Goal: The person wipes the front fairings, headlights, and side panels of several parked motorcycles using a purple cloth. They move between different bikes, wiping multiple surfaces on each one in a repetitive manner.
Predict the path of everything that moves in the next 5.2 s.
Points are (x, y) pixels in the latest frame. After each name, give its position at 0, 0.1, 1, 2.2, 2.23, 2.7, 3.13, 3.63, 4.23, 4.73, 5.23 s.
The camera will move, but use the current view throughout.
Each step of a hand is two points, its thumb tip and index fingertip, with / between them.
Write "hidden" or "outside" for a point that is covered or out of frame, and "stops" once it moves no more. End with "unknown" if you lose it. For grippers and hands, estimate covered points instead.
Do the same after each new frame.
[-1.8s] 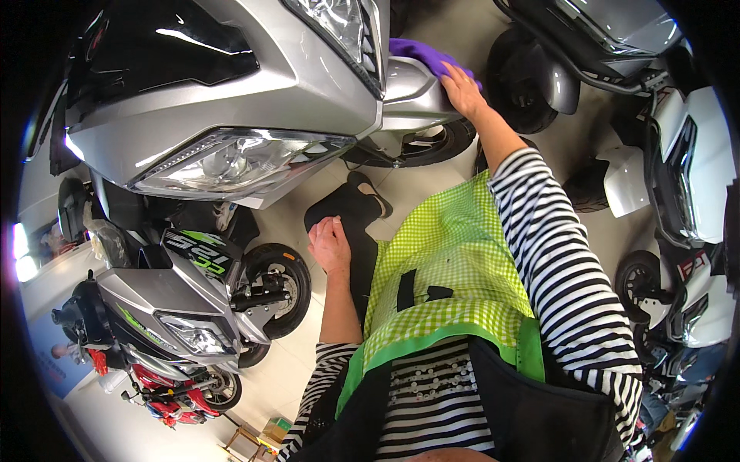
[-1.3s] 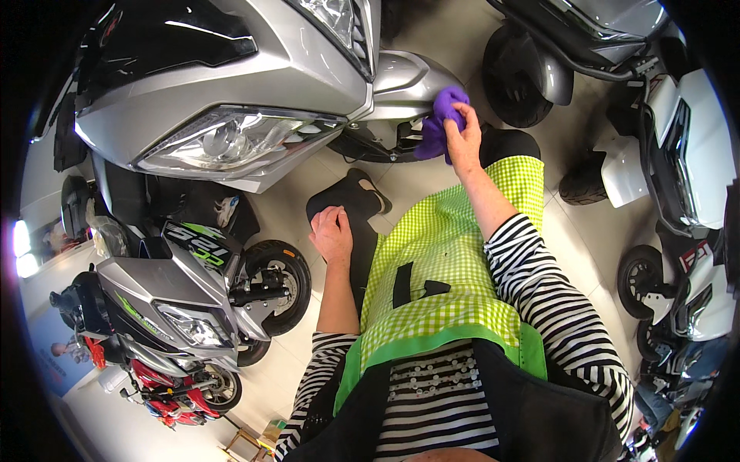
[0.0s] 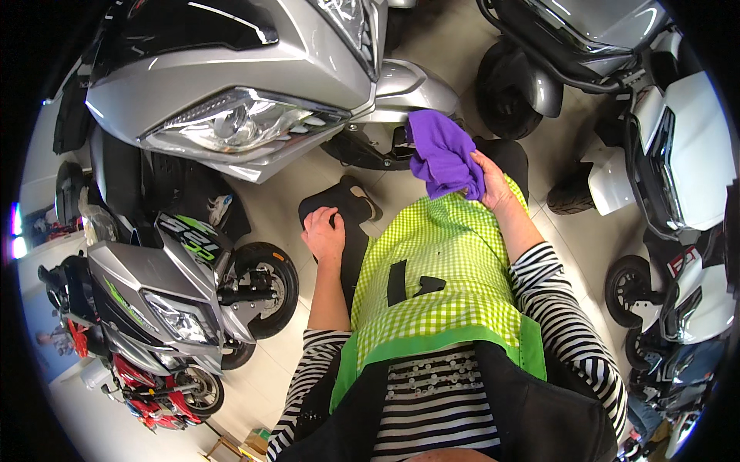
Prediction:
purple cloth: (444, 155) (438, 167) (341, 178) (184, 129) (189, 124) (324, 90) (200, 93) (255, 30) outside (362, 1) (384, 103)
left hand: (337, 217)/(334, 212) (342, 216)/(337, 210) (329, 195)/(326, 181) (211, 112)/(174, 106) (220, 106)/(183, 100) (366, 115)/(369, 100) (231, 93)/(203, 66) (319, 40)/(296, 2) outside (381, 34)/(379, 17) (351, 146)/(362, 134)
right hand: (472, 150)/(458, 150) (466, 158)/(448, 162) (440, 204)/(430, 189) (444, 192)/(439, 182) (443, 192)/(439, 182) (445, 193)/(441, 182) (443, 192)/(438, 180) (441, 192)/(435, 179) (440, 187)/(433, 172) (441, 184)/(434, 171) (445, 183)/(438, 170)

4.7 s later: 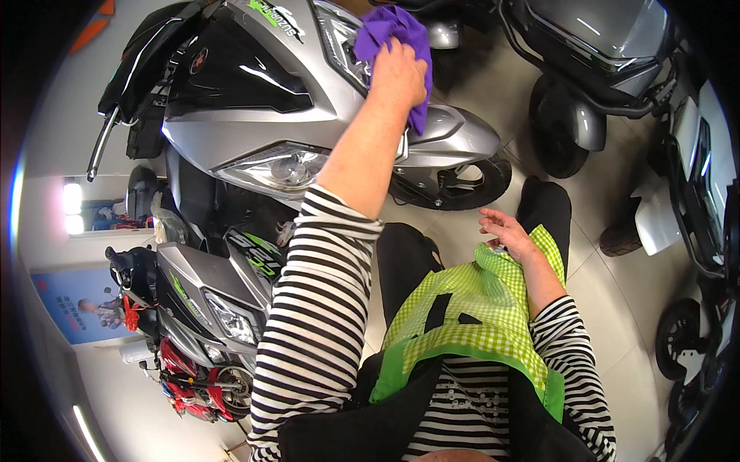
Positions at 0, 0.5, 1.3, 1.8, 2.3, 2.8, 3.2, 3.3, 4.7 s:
purple cloth: (395, 52) (422, 149) (253, 176) (280, 179) (294, 198) (285, 172) (330, 205) (347, 209) (465, 138)
left hand: (416, 83)/(413, 66) (394, 189)/(404, 178) (254, 171)/(251, 164) (278, 180)/(274, 178) (292, 185)/(281, 187) (271, 172)/(290, 159) (306, 197)/(323, 180) (325, 199)/(333, 185) (495, 146)/(484, 134)
right hand: (483, 225)/(480, 212) (488, 224)/(483, 211) (561, 237)/(556, 222) (557, 214)/(556, 206) (560, 210)/(561, 202) (573, 215)/(574, 208) (571, 228)/(571, 219) (571, 235)/(572, 227) (553, 228)/(551, 221)

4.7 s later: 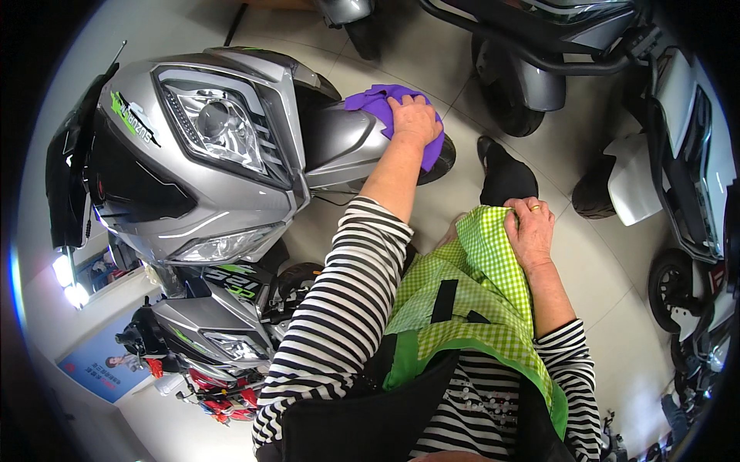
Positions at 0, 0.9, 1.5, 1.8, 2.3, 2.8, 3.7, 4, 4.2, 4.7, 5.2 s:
purple cloth: (399, 119) (347, 133) (370, 121) (454, 69) (531, 95) (549, 87) (560, 142) (619, 187) (615, 189) (624, 174) (589, 184)
left hand: (435, 121)/(421, 107) (350, 130)/(332, 117) (386, 109)/(379, 99) (430, 49)/(434, 44) (541, 110)/(545, 95) (560, 66)/(559, 52) (570, 136)/(560, 113) (618, 178)/(627, 161) (599, 200)/(616, 202) (636, 154)/(636, 141) (582, 171)/(581, 159)
right hand: (511, 216)/(508, 206) (505, 224)/(505, 214) (508, 204)/(509, 199) (521, 184)/(519, 179) (571, 230)/(573, 220) (579, 224)/(582, 216) (580, 220)/(580, 215) (580, 223)/(582, 217) (581, 222)/(583, 216) (581, 222)/(583, 216) (589, 212)/(591, 209)

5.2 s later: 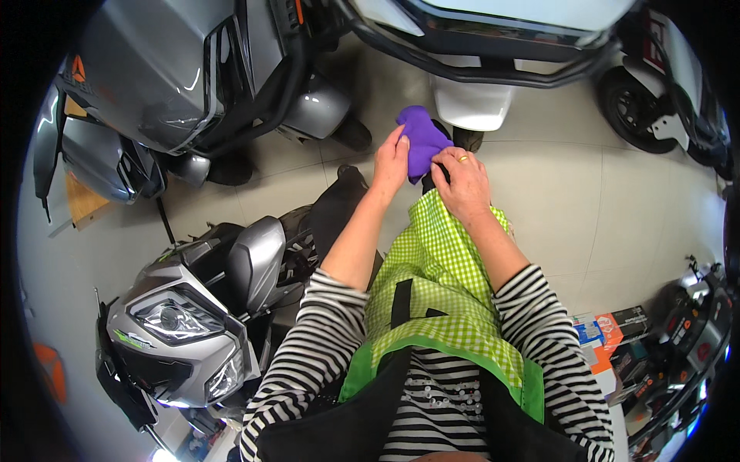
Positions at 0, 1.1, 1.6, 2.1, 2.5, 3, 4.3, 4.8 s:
purple cloth: (422, 141) (496, 97) (515, 61) (494, 140) (514, 273) (541, 297) (524, 247) (372, 218)
pink plastic stool: (405, 238) (405, 238) (405, 238) (405, 238) (405, 238) (458, 248) hidden hidden
left hand: (408, 137)/(406, 126) (462, 217)/(463, 202) (465, 211)/(470, 196) (468, 206)/(473, 192) (403, 215)/(401, 209) (436, 245)/(433, 245) (375, 206)/(371, 190) (351, 216)/(343, 201)
right hand: (436, 168)/(439, 161) (465, 119)/(485, 97) (478, 57)/(496, 42) (503, 117)/(501, 126) (513, 249)/(505, 256) (547, 285)/(535, 287) (527, 244)/(520, 242) (401, 255)/(394, 233)

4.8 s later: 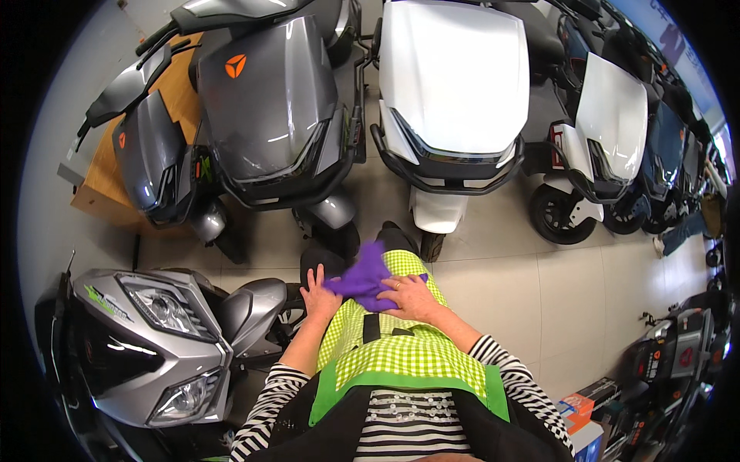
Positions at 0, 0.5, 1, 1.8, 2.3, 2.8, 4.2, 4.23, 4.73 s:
purple cloth: (368, 278) (419, 235) (506, 65) (398, 68) (402, 48) (471, 22) (496, 150) (492, 153) (347, 221)
left hand: (342, 290)/(337, 280) (339, 287)/(335, 277) (332, 280)/(330, 274) (330, 279)/(328, 273) (330, 278)/(326, 266) stops
right hand: (385, 308)/(381, 292) (446, 222)/(444, 221) (478, 41)/(487, 34) (391, 118)/(379, 95) (388, 83)/(382, 56) (449, 24)/(469, 7) (456, 158)/(499, 144) (450, 164)/(489, 146) (378, 213)/(360, 214)

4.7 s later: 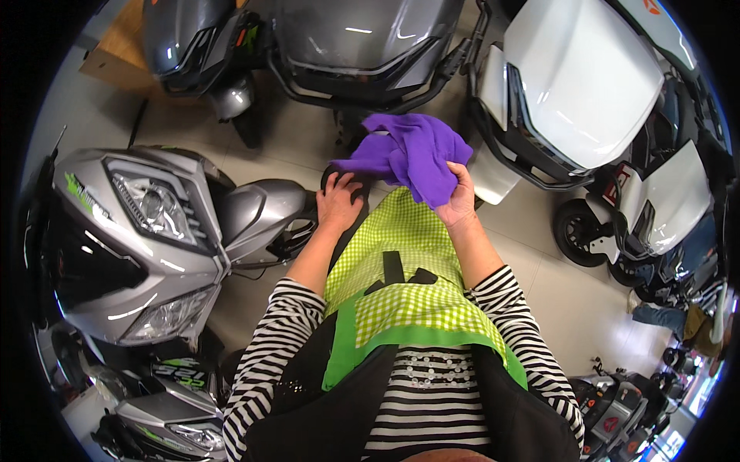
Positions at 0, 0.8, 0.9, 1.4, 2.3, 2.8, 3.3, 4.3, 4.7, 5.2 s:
purple cloth: (410, 155) (402, 206) (399, 204) (333, 51) outside (366, 88) (436, 36) (348, 119) outside (400, 67)
left hand: (360, 200)/(357, 185) (403, 207)/(402, 189) (395, 198)/(396, 183) (359, 58)/(352, 36) outside (378, 111)/(386, 103) (454, 54)/(464, 37) (345, 119)/(353, 105) (335, 1)/outside (425, 82)/(431, 64)
right hand: (450, 162)/(428, 153) (415, 216)/(411, 189) (415, 217)/(415, 187) (423, 222)/(432, 198) (428, 212)/(437, 189) stops

